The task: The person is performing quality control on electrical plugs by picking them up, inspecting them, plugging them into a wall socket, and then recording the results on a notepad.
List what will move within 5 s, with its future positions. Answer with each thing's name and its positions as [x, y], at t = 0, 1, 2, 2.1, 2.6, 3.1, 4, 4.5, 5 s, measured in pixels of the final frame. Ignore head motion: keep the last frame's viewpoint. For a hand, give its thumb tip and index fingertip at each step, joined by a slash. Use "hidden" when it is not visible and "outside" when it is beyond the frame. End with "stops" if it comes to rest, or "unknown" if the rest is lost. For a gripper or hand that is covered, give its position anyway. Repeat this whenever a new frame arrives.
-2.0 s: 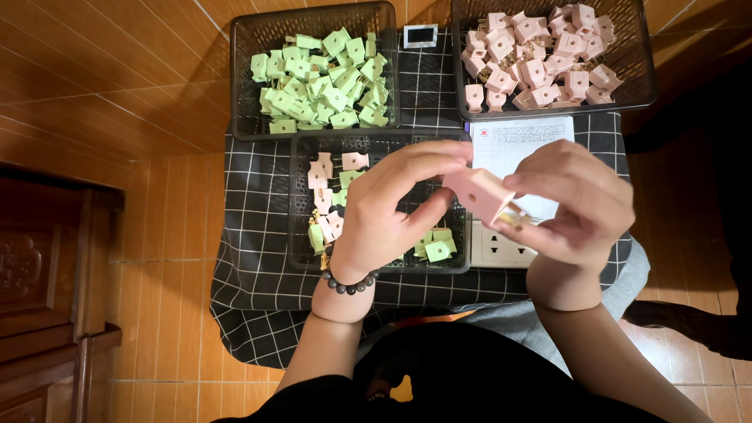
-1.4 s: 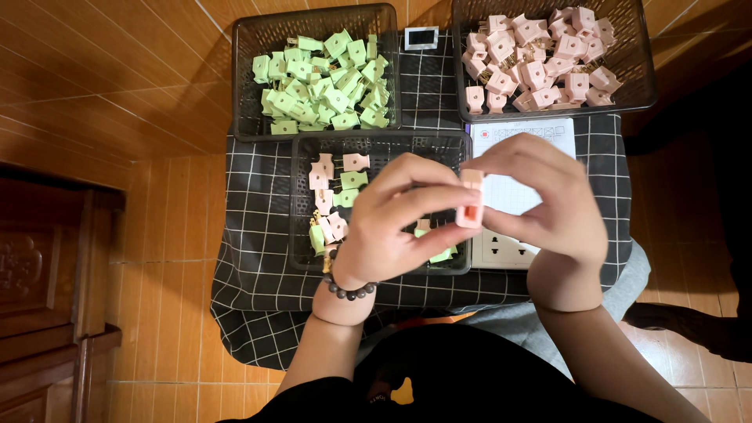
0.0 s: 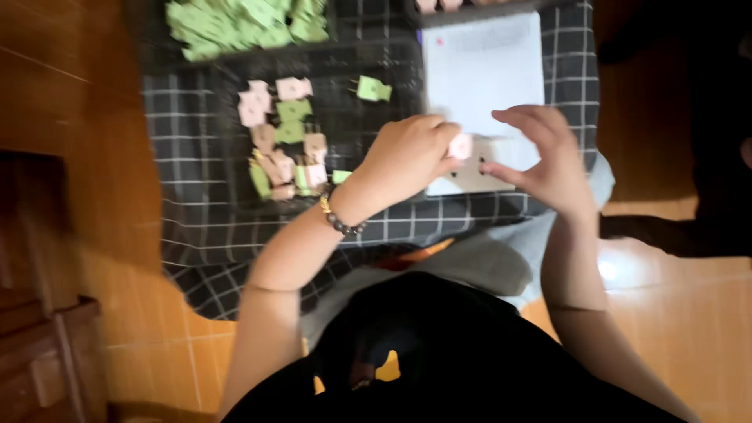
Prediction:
pen with green end: hidden [454, 129] [454, 129] [454, 129] [454, 129] [454, 129] [513, 130] [632, 58] [589, 22]
left hand: [453, 166]/[451, 140] [455, 165]/[447, 162] [484, 163]/[490, 168] [493, 164]/[497, 161] [510, 159]/[507, 145] [490, 174]/[482, 148] [496, 268]/[509, 254] [472, 275]/[478, 267] [464, 269]/[455, 271]
right hand: [477, 171]/[493, 116] [462, 187]/[479, 128] [470, 183]/[486, 133] [464, 185]/[486, 134] [468, 179]/[483, 132] [469, 197]/[488, 134] [528, 158]/[537, 136] [595, 37]/[609, 43] [556, 7]/[548, 6]

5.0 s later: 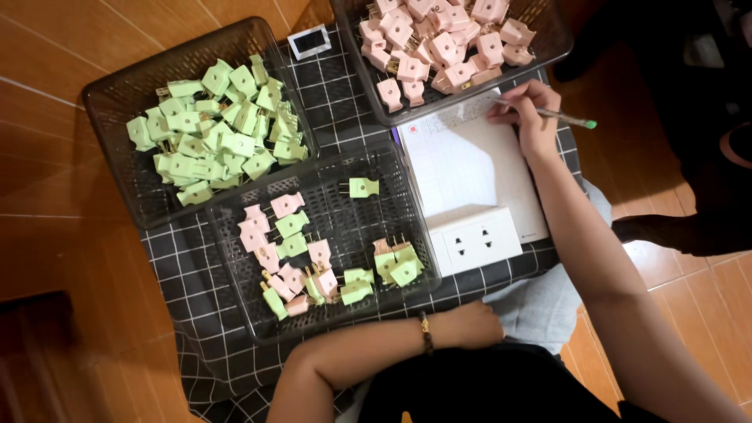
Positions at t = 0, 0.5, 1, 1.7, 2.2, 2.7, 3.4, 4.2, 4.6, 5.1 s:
pink electrical plug: [320, 253] [320, 253] [320, 253] [320, 253] [320, 253] [320, 253] [348, 241] [418, 260] [423, 241] [453, 258]
pen with green end: [546, 113] [547, 100] [534, 103] [538, 103] [460, 189] [458, 248] stops
left hand: [490, 334]/[483, 338] [490, 334]/[482, 337] [490, 334]/[481, 337] [488, 333]/[478, 336] [493, 333]/[485, 336] [496, 312]/[494, 315] [494, 321]/[496, 322] [420, 318]/[407, 287] [395, 286]/[386, 266] [424, 322]/[406, 278]
right hand: [512, 99]/[505, 100] [498, 79]/[512, 95] [487, 87]/[503, 96] [502, 91]/[513, 97] [497, 187]/[488, 176] [358, 266]/[336, 249] [351, 270]/[329, 248] [422, 295]/[406, 254] [441, 269]/[438, 224] [484, 318]/[468, 236]

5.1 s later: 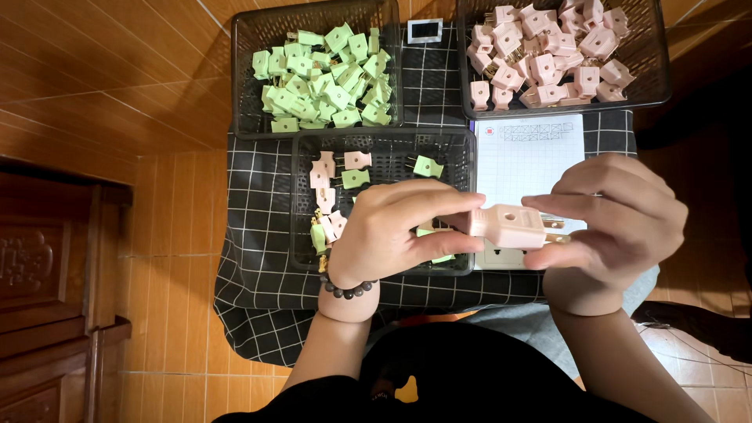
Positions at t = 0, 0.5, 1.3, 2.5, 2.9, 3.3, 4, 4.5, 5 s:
pink electrical plug: [509, 226] [497, 219] [490, 220] [480, 203] [499, 206] [500, 220] [494, 208] [497, 225] [500, 222]
left hand: [478, 249]/[480, 201] [471, 206]/[484, 188] [473, 212]/[487, 188] [492, 238]/[480, 187] [492, 225]/[475, 171] [488, 262]/[471, 198] [475, 227]/[470, 183] [490, 223]/[492, 192] [478, 255]/[471, 202]
right hand: [529, 266]/[536, 199] [519, 258]/[520, 221] [495, 259]/[500, 221] [521, 226]/[549, 165] [530, 224]/[534, 190] [527, 243]/[521, 208] [518, 232]/[534, 196] [491, 264]/[510, 243] [528, 236]/[537, 200]

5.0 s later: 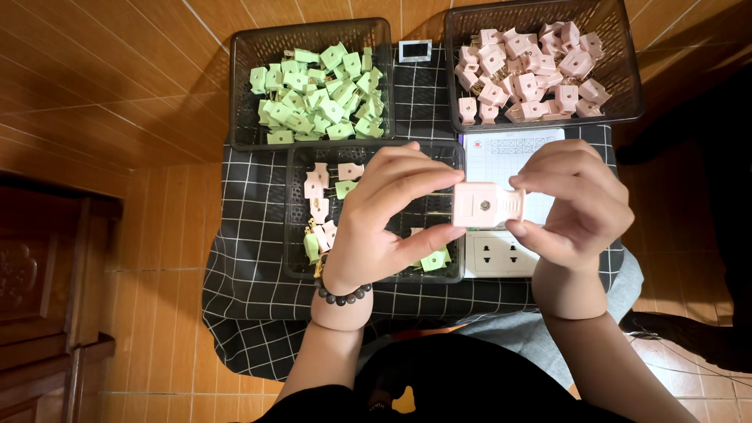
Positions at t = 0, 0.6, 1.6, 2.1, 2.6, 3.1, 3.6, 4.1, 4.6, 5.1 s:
pink electrical plug: [485, 206] [486, 215] hidden hidden hidden hidden hidden hidden [505, 246] [346, 134]
left hand: [464, 228]/[456, 178] [480, 236]/[485, 181] [477, 260]/[472, 247] [498, 258]/[484, 253] [492, 252]/[501, 224] [516, 258]/[516, 255] [524, 249]/[525, 237] [519, 256]/[518, 234] [518, 265]/[510, 233] [355, 144]/[315, 110]
right hand: [510, 214]/[518, 181] [483, 218]/[482, 186] [489, 274]/[510, 221] [488, 270]/[509, 219] [495, 277]/[512, 227] [503, 276]/[513, 225] [502, 267]/[510, 220] [489, 267]/[510, 219] [491, 278]/[517, 225] [530, 283]/[541, 238]

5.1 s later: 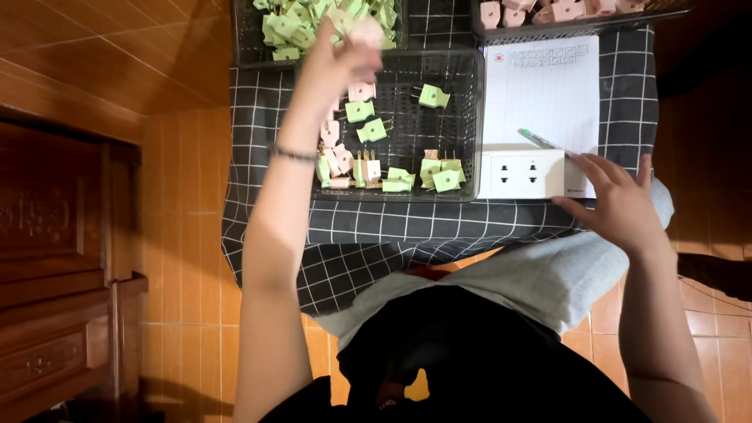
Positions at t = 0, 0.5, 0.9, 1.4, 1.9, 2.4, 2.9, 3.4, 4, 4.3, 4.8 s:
pink electrical plug: [365, 33] [345, 10] [364, 8] outside hidden hidden hidden hidden hidden hidden hidden
pen with green end: [552, 147] [552, 147] [556, 138] [586, 123] [689, 64] [667, 39] [660, 33] [651, 42] [642, 43] [639, 53] [648, 61]
left hand: [375, 44]/[331, 11] [419, 136]/[428, 129] [344, 9]/outside outside [517, 278]/[523, 279] [505, 279]/[499, 278] [507, 285]/[496, 286] [505, 283]/[494, 285] [510, 283]/[499, 284] [508, 279]/[498, 280] [510, 273]/[502, 273]
right hand: [557, 202]/[573, 154] [575, 174]/[568, 153] [566, 160]/[572, 141] [582, 149]/[586, 144] [685, 63]/[686, 83] [654, 23]/[623, 51] [658, 20]/[620, 39] [617, 25]/[623, 41] [611, 29]/[622, 41] [607, 44]/[616, 46] [612, 39]/[616, 45]

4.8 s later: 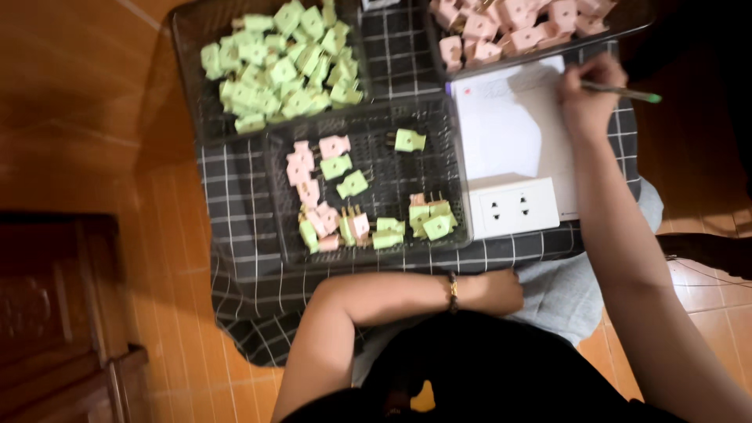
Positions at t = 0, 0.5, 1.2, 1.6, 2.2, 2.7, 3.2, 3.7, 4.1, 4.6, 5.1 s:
pen with green end: [611, 89] [499, 156] [502, 186] [502, 186] [502, 186] [502, 186] [502, 186] [502, 186] [502, 186] [502, 186] hidden
green electrical plug: [409, 141] [409, 141] [449, 175] [502, 221] [492, 177] [485, 174] [479, 148] [475, 144] [476, 144] [480, 138] [474, 163]
left hand: [512, 301]/[505, 302] [497, 318]/[484, 329] [395, 157]/[415, 132] [504, 252]/[506, 219] [482, 191]/[481, 154] [476, 218]/[462, 157] [462, 168]/[463, 121] [456, 168]/[445, 121] [453, 141]/[458, 102] [465, 167]/[445, 115] [458, 160]/[464, 115]
right hand: [571, 66]/[576, 73] [525, 162]/[516, 157] [518, 185]/[521, 161] [526, 268]/[531, 198] [515, 202]/[523, 163] [509, 204]/[512, 149] [500, 163]/[513, 122] [497, 160]/[511, 105] [505, 164]/[512, 123] [499, 158]/[504, 103] [489, 188]/[494, 149]

